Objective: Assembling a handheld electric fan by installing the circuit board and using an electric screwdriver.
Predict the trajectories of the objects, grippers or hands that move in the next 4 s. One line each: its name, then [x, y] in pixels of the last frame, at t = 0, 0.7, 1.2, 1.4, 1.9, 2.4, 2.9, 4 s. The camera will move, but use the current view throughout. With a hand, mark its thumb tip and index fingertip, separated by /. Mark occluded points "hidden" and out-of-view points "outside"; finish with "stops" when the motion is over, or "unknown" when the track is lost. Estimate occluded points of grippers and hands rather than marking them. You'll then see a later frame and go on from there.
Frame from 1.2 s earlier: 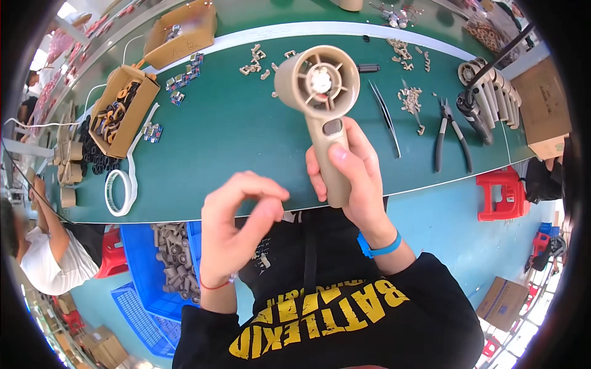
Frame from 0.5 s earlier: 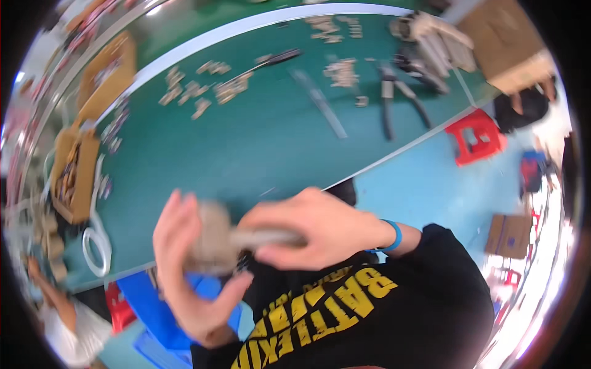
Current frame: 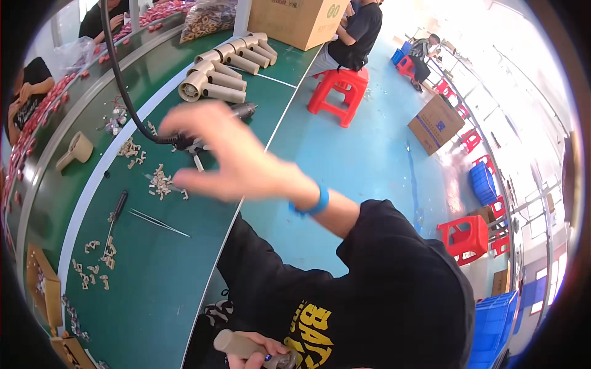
beige handheld fan housing: [254, 351] [237, 341] [240, 338] [243, 338] [247, 333] [248, 332] [210, 326] [227, 328]
black electric screwdriver: [224, 123] [213, 167] [232, 264] [237, 273] [246, 265] [241, 266] [173, 239] [217, 273]
left hand: [265, 353]/[260, 335] [257, 331]/[246, 329] [252, 323]/[239, 326] [255, 322]/[239, 327] [258, 316]/[239, 324] [258, 316]/[239, 324] [221, 318]/[171, 292] [240, 314]/[224, 321]
right hand: [186, 196]/[168, 150] [195, 95]/[193, 128] [189, 266]/[223, 258] [217, 291]/[231, 267] [252, 286]/[238, 269] [195, 248]/[195, 265] [164, 183]/[120, 239] [184, 271]/[149, 252]

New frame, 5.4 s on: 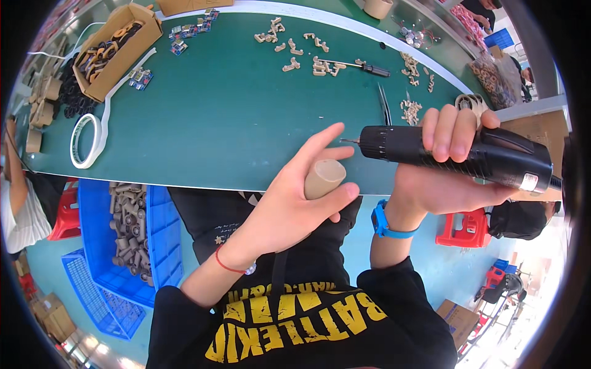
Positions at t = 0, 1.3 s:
beige handheld fan housing: [320, 182] [288, 219]
left hand: [353, 190]/[344, 135] [351, 186]/[327, 175]
right hand: [517, 198]/[496, 110] [407, 142]/[421, 99]

